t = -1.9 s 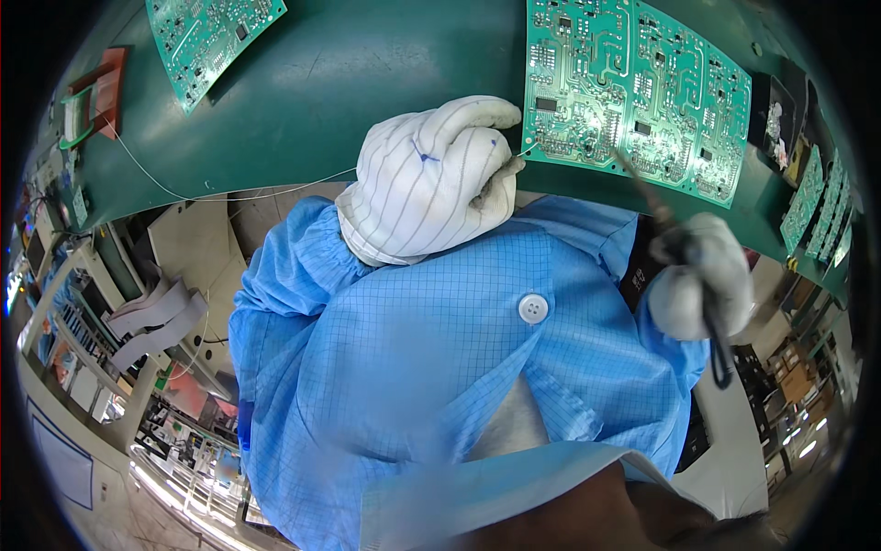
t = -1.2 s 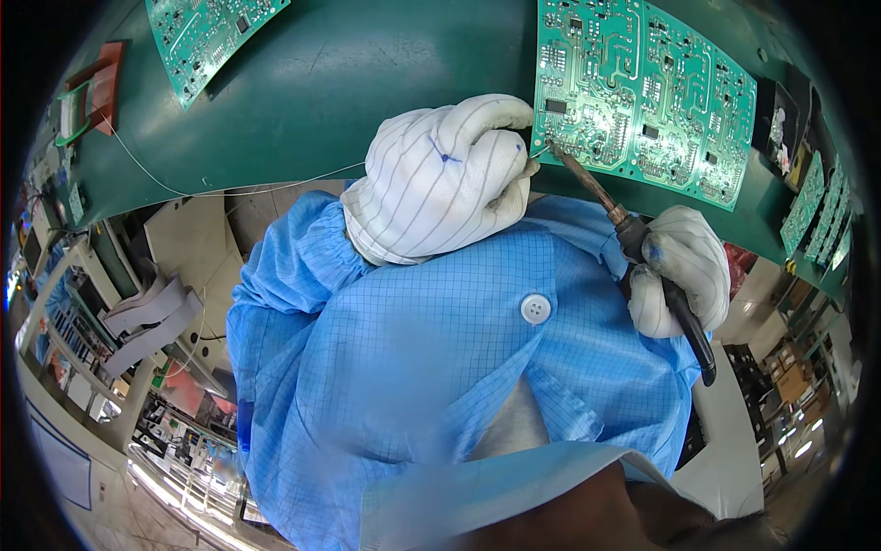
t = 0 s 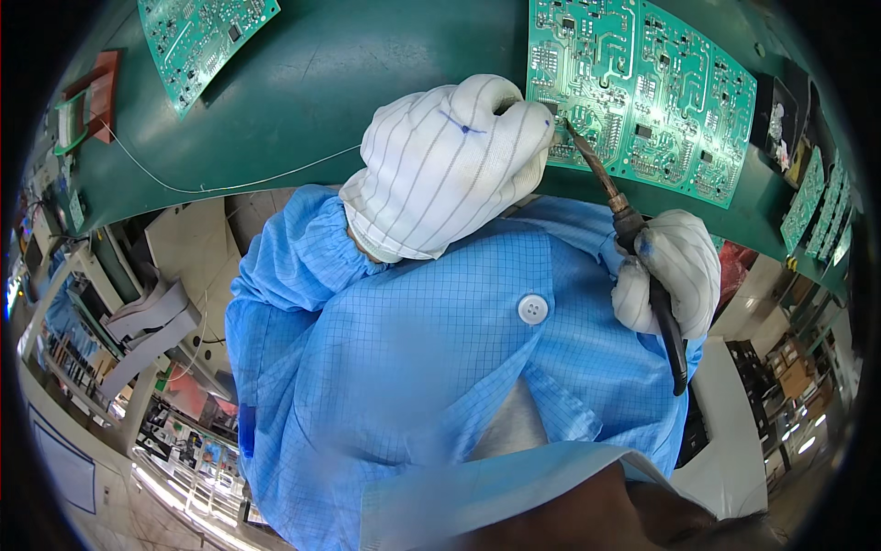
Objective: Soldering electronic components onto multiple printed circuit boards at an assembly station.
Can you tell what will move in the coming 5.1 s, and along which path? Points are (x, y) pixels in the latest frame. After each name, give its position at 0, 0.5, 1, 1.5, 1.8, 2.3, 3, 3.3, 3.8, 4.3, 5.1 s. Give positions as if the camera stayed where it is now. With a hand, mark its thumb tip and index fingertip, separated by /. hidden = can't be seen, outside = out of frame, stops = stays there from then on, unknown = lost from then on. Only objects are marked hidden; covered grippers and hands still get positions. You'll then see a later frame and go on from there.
soldering iron: (633, 234) (726, 222) (771, 195) (762, 182) (786, 183) (655, 209) (643, 227) (644, 228) (788, 203) (778, 203) (743, 161)
solder wire: (255, 182) (250, 188) (232, 184) (223, 176) (223, 172) (248, 163) (256, 153) (258, 153) (248, 160) (250, 151) (184, 175)
three-section green circuit board panel: (641, 96) (641, 96) (641, 96) (641, 96) (641, 96) (668, 106) (661, 105) (659, 107) (662, 103) (667, 109) (613, 73)
left hand: (515, 131)/(526, 118) (497, 121)/(512, 117) (491, 89)/(482, 76) (471, 73)/(468, 60) (459, 59)/(455, 56) (486, 112)/(491, 108) (494, 143)/(497, 131) (491, 145)/(496, 131) (484, 89)/(493, 78) (516, 85)/(492, 56) outside
right hand: (619, 247)/(643, 240) (725, 233)/(748, 219) (769, 203)/(778, 194) (764, 203)/(776, 191) (778, 205)/(794, 188) (643, 228)/(669, 201) (630, 252)/(656, 223) (634, 248)/(659, 222) (792, 209)/(803, 204) (769, 175)/(787, 177) (716, 139)/(734, 133)

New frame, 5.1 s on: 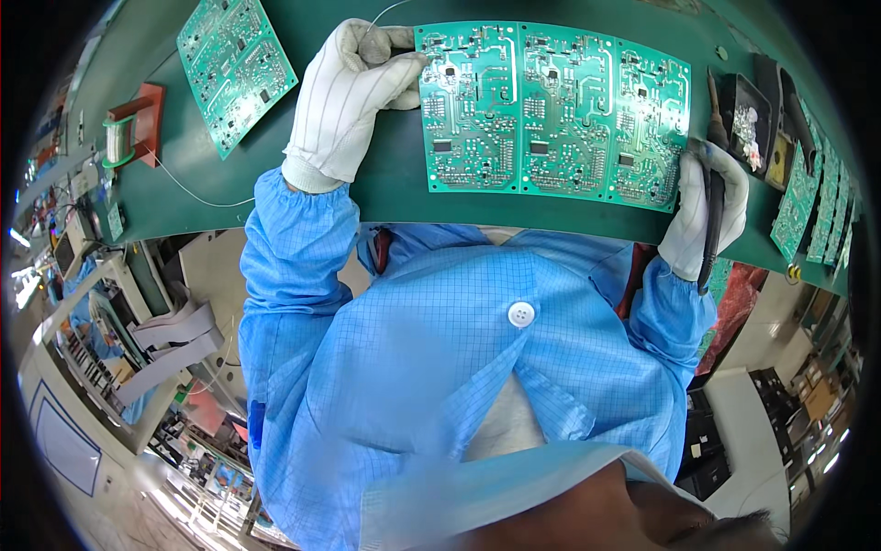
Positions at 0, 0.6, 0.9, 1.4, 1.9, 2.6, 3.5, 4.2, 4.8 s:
soldering iron: (716, 172) (715, 170) (717, 184) (747, 213) (716, 213) (729, 173) (728, 99) (703, 101) (764, 174)
solder wire: (227, 205) (222, 208) (217, 211) (212, 205) (232, 199) (233, 208) (264, 194) (257, 185) (223, 125)
three-section green circuit board panel: (562, 113) (559, 112) (561, 107) (598, 118) (589, 112) (579, 123) (673, 166) (671, 186) (172, 37)
left hand: (418, 60)/(397, 54) (410, 65)/(383, 59) (412, 69)/(366, 74) (411, 100)/(346, 100) (464, 77)/(432, 18) (475, 78)/(381, 44) (447, 94)/(453, 51) (470, 83)/(524, 97) (130, 139)/(117, 138)
right hand: (686, 156)/(704, 147) (680, 158)/(700, 147) (683, 157)/(705, 149) (719, 169)/(754, 169) (699, 169)/(723, 151) (701, 145)/(732, 136) (746, 208)/(744, 155) (705, 158)/(674, 104) (749, 155)/(761, 140)

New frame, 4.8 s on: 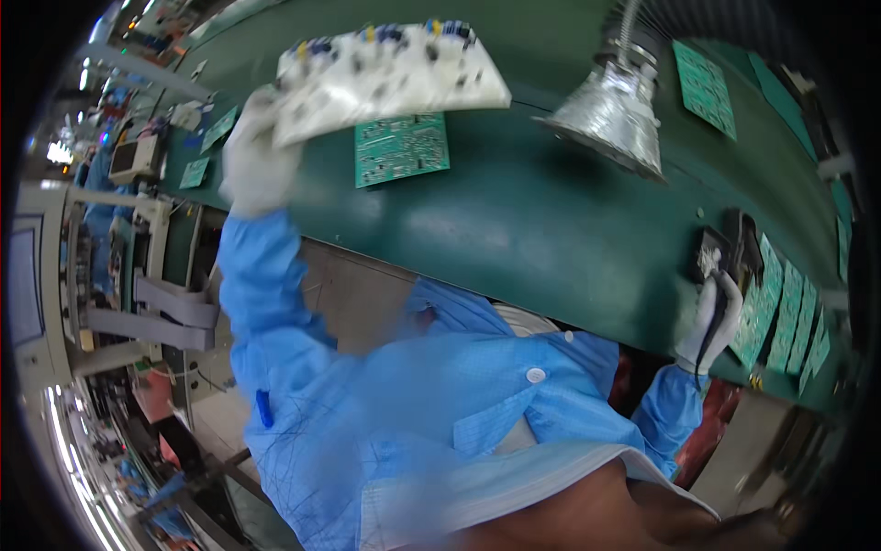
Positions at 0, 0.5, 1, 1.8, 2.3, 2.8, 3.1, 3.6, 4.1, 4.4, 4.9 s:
soldering iron: (721, 296) (741, 209) (737, 234) (696, 277) (672, 304) (644, 286) (664, 301) (646, 339) stops
solder wire: (350, 165) (328, 149) (312, 167) (275, 247) (395, 211) (449, 191) (471, 217) (490, 217) (497, 221) (494, 221) (489, 222)
three-section green circuit board panel: (390, 80) (446, 1) (415, 13) stops
small green circuit board: (194, 174) (194, 174) (202, 168) (304, 127) (571, 260) stops
left hand: (308, 118)/(302, 108) (436, 16)/(433, 4) (199, 166)/(196, 164) (259, 177)/(258, 168) (509, 248)/(493, 232) (524, 227)/(522, 240) (562, 283)/(564, 273) (569, 294)/(576, 288) stops
right hand: (710, 284)/(720, 272) (728, 190)/(734, 185) (725, 218)/(733, 209) (685, 269)/(692, 256) (656, 298)/(664, 285) (619, 289)/(631, 276) (647, 304)/(664, 288) (640, 355)/(658, 338) (641, 368)/(656, 347) stops

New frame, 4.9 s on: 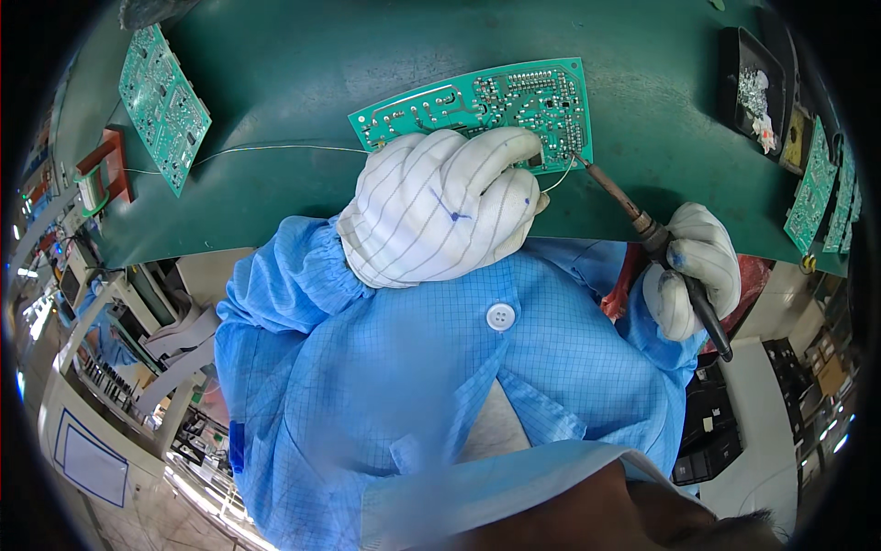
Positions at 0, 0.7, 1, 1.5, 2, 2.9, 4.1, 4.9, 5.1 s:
soldering iron: (657, 241) (672, 232) (661, 224) (657, 221) (694, 225) hidden hidden (627, 247) (626, 258)
solder wire: (303, 146) (305, 152) (303, 153) (304, 152) (298, 151) hidden hidden hidden (205, 440)
small green circuit board: (479, 117) (479, 117) (479, 117) (479, 117) (479, 117) (123, 120) hidden hidden hidden
three-section green circuit board panel: hidden hidden hidden hidden hidden hidden hidden (579, 126) (478, 140)
left hand: (506, 183)/(507, 181) (513, 177)/(512, 170) (511, 176)/(518, 163) (508, 169)/(505, 158) (502, 174)/(509, 164) (73, 151)/(81, 149) unknown
right hand: (651, 285)/(675, 253) (667, 273)/(691, 249) (656, 262)/(680, 235) (652, 257)/(678, 233) (700, 243)/(719, 223) unknown

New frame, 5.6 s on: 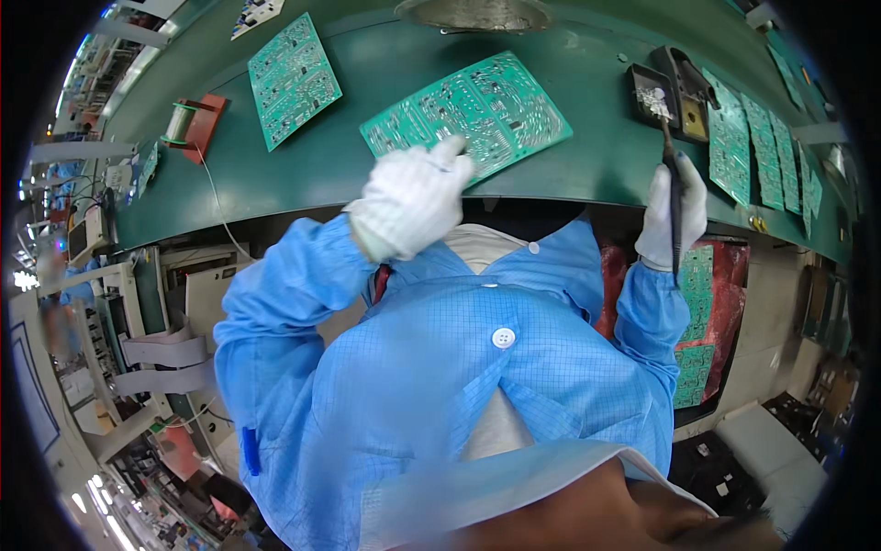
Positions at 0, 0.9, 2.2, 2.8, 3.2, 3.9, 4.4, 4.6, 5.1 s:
soldering iron: (673, 179) (690, 156) (605, 136) (686, 156) (618, 130) (615, 123) (648, 137) (681, 149) (644, 151)
solder wire: (223, 220) (318, 83) (307, 108) (302, 116) (301, 118) (304, 119) (296, 124) (289, 132) (281, 142)
left hand: (451, 190)/(453, 173) (520, 110)/(514, 103) (514, 124)/(517, 106) (516, 126)/(514, 105) (514, 124)/(515, 106) (515, 121)/(512, 109) (496, 136)/(495, 125) (488, 143)/(488, 128) (483, 133)/(483, 119)
right hand: (660, 168)/(676, 155) (685, 164)/(695, 154) (602, 154)/(615, 128) (680, 170)/(690, 152) (623, 157)/(624, 131) (622, 154)/(619, 125) (651, 152)/(658, 135) (686, 164)/(697, 155) (650, 166)/(659, 146)

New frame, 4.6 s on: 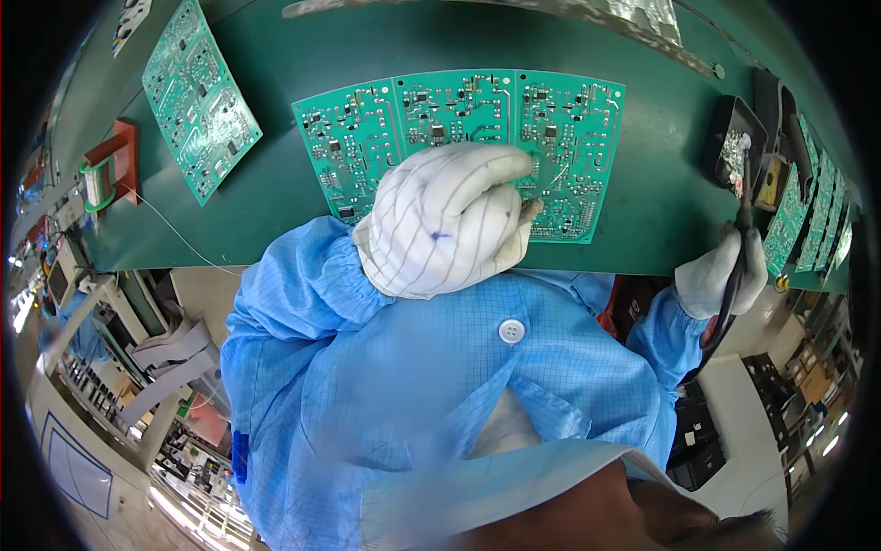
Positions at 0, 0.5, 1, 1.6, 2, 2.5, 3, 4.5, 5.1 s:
soldering iron: (745, 223) (704, 224) (667, 213) (669, 211) (670, 209) (673, 219) (660, 246) (607, 293) (711, 254)
solder wire: (207, 259) (203, 266) (206, 267) (211, 267) (216, 268) (220, 269) (231, 279) (254, 279) (256, 300)
left hand: (497, 193)/(501, 191) (491, 176)/(494, 172) (481, 185)/(489, 180) (478, 194)/(487, 185) (476, 205)/(486, 199) (495, 217)/(505, 210) (489, 227)/(490, 226) (502, 216)/(528, 211) (471, 247)/(472, 246)
right hand: (741, 245)/(758, 246) (702, 244)/(724, 232) (662, 233)/(683, 220) (664, 233)/(683, 218) (664, 231)/(686, 218) (665, 239)/(691, 230) (652, 262)/(675, 255) (598, 303)/(614, 300) (706, 266)/(725, 258)

